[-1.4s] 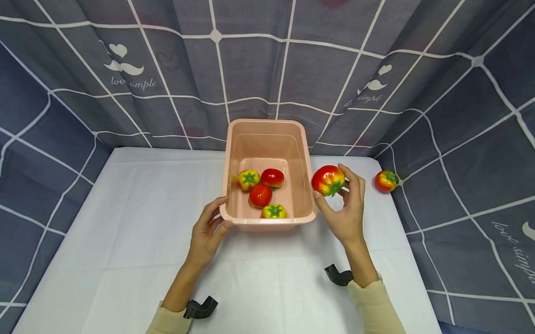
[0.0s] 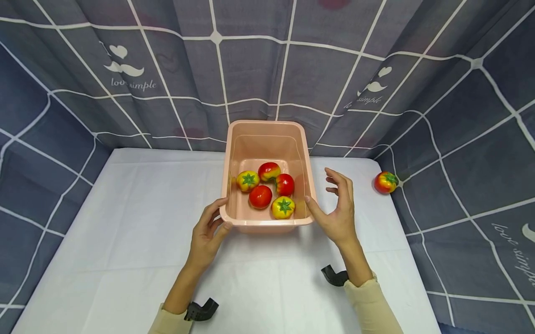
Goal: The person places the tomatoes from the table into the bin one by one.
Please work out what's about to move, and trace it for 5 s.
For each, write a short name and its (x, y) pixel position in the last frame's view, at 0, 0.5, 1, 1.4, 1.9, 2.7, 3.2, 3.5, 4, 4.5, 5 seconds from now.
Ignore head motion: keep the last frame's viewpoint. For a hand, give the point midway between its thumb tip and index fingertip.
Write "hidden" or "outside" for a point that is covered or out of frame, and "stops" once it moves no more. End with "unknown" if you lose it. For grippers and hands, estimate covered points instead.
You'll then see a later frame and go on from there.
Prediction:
red and yellow tomato: (385, 183) (385, 183) (385, 183) (385, 183) (386, 182) (384, 181) (385, 182) (384, 184) (379, 184) (378, 190) (368, 198)
right hand: (316, 184) (340, 185) (369, 187) (385, 188) (386, 181) (386, 181) (386, 182) (384, 183) (379, 184) (377, 189) (367, 199)

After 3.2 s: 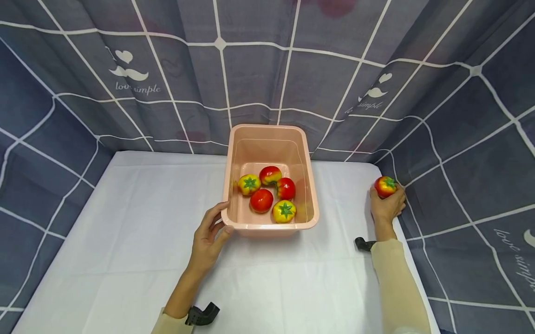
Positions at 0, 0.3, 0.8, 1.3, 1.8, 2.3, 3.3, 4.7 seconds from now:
red and yellow tomato: (385, 186) (385, 188) (379, 188) (379, 194) (369, 202) (362, 206) (342, 203) (291, 212)
right hand: (386, 186) (385, 187) (379, 188) (378, 193) (368, 203) (360, 208) (337, 205) (301, 207)

